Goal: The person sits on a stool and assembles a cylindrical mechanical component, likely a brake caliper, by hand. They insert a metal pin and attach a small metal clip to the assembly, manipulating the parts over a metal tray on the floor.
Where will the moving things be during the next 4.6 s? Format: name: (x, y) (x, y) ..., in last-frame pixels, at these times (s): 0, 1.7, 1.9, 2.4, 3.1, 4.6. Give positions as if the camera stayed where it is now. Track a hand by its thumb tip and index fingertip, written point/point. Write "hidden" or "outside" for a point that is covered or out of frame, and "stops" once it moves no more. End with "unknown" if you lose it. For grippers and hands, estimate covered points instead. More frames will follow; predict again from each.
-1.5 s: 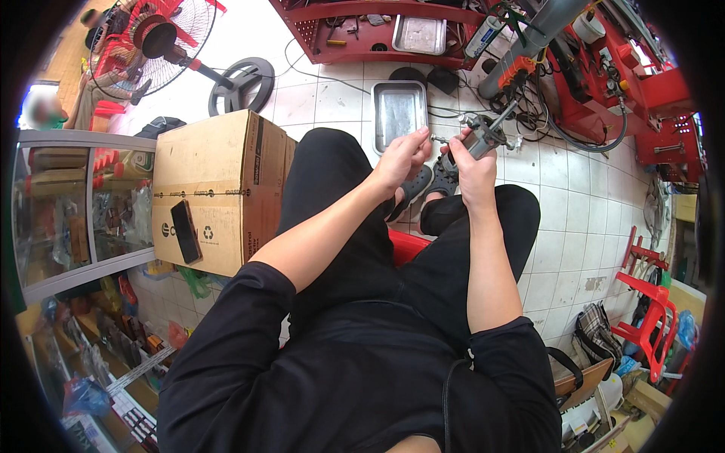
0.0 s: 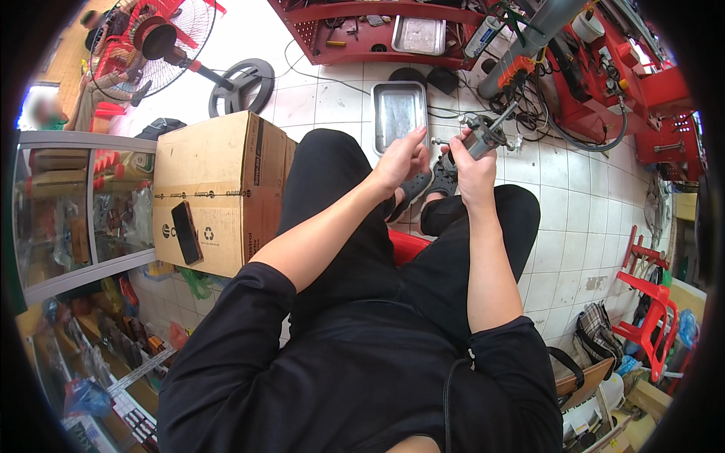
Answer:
grey metal cylindrical assembly with rod: (483, 137) (483, 138) (471, 138) (476, 138) (478, 138) (452, 133)
small silver metal pin: (438, 142) (440, 146) (432, 136) (434, 141) (436, 142) (421, 127)
left hand: (418, 126)/(429, 161) (439, 153)/(437, 146) (434, 143)/(433, 136) (439, 148)/(438, 139) (439, 149)/(437, 142) (420, 129)/(420, 129)
right hand: (454, 138)/(460, 132) (456, 137)/(463, 132) (445, 142)/(450, 137) (448, 141)/(451, 137) (449, 142)/(453, 136) (435, 150)/(459, 133)

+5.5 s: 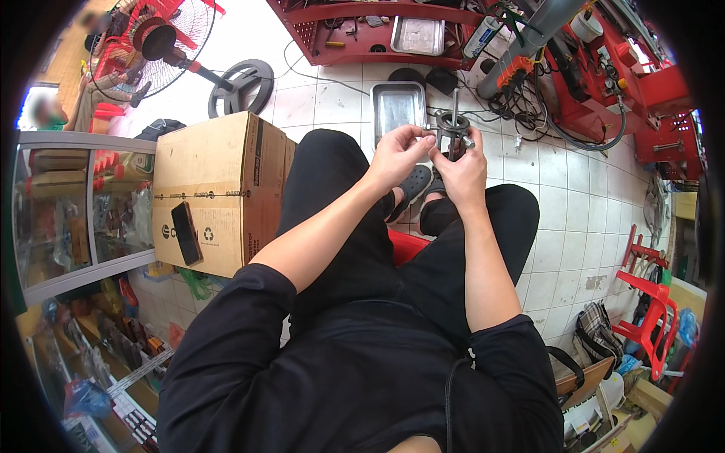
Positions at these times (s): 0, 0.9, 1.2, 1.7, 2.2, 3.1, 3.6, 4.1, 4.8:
grey metal cylindrical assembly with rod: (454, 134) (451, 132) (448, 133) (434, 135) (423, 136) (418, 136) (419, 134) (419, 134) (426, 136)
small silver metal pin: (428, 135) hidden hidden hidden hidden (435, 159) (432, 159) hidden hidden
left hand: (430, 140)/(432, 141) (426, 135)/(426, 137) (429, 138)/(430, 135) (423, 134)/(431, 136) (426, 137)/(430, 139) (415, 139)/(413, 135) (416, 132)/(413, 136) (410, 121)/(413, 132) (416, 128)/(421, 133)
right hand: (434, 148)/(457, 132) (435, 145)/(454, 131) (433, 145)/(447, 132) (422, 151)/(431, 137) (431, 139)/(437, 131) (423, 154)/(433, 152) (416, 152)/(431, 156) (425, 138)/(421, 139) (433, 137)/(432, 140)

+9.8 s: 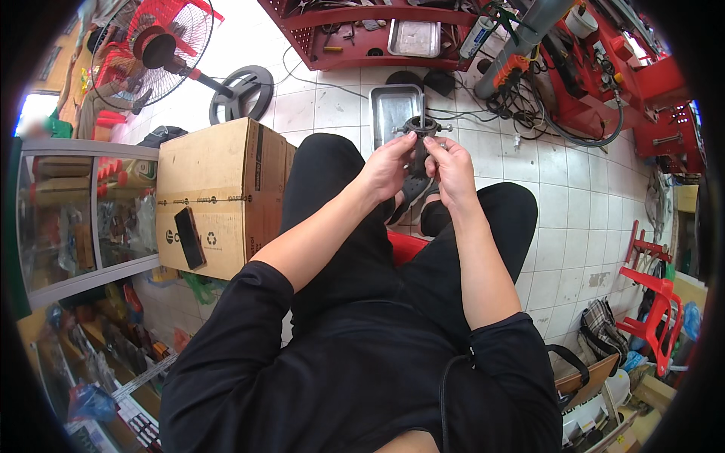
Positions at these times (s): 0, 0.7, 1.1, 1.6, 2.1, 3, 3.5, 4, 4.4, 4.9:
left hand: (411, 135)/(420, 140) (423, 144)/(422, 135) (421, 143)/(423, 136) (422, 143)/(423, 136) (421, 143)/(421, 137) (418, 141)/(416, 137) (420, 142)/(421, 139) (421, 142)/(420, 138) (420, 143)/(416, 139) (414, 140)/(416, 137)

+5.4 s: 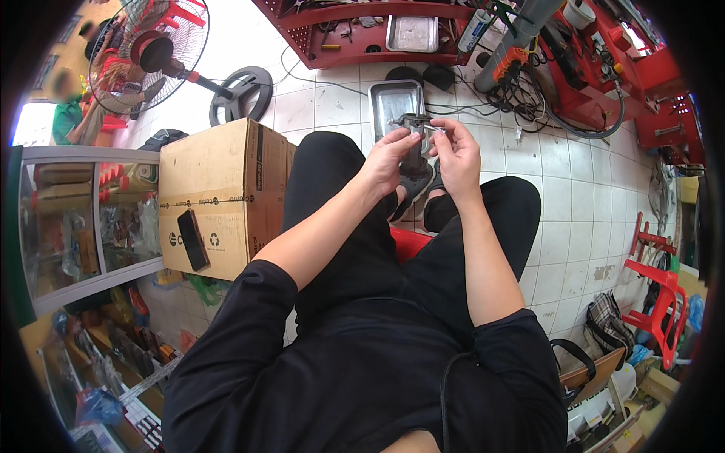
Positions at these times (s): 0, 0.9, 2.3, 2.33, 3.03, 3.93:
grey metal cylindrical assembly with rod: (413, 134) (415, 134) (381, 110) (380, 109) (402, 131) (489, 143)
small silver metal pin: (436, 128) (434, 134) (469, 155) (469, 155) hidden hidden
left hand: (417, 135)/(421, 133) (420, 139)/(421, 138) (387, 111)/(381, 105) (385, 109)/(379, 104) (405, 129)/(402, 125) (491, 143)/(491, 145)
right hand: (436, 133)/(433, 126) (427, 140)/(439, 140) (478, 123)/(476, 130) (479, 123)/(477, 130) (480, 122)/(479, 124) (521, 151)/(521, 147)

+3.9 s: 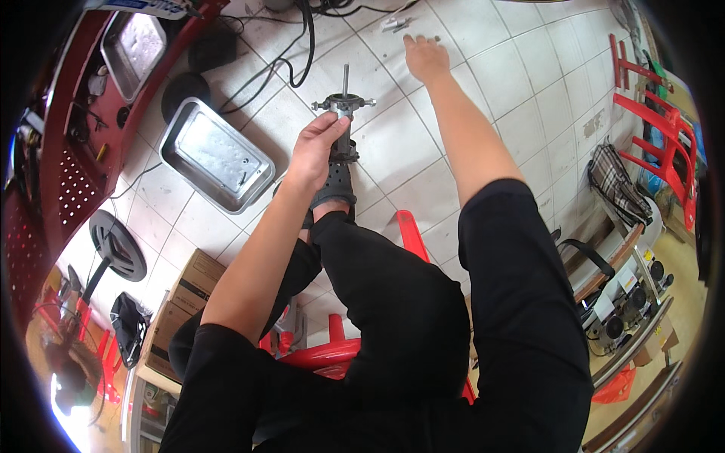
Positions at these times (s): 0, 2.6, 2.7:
grey metal cylindrical assembly with rod: (343, 120) (219, 361) (218, 360)
left hand: (347, 120)/(349, 119) (230, 371)/(224, 352) (231, 371)/(225, 351)
right hand: (413, 50)/(410, 42) (236, 404)/(228, 402) (237, 407)/(228, 406)

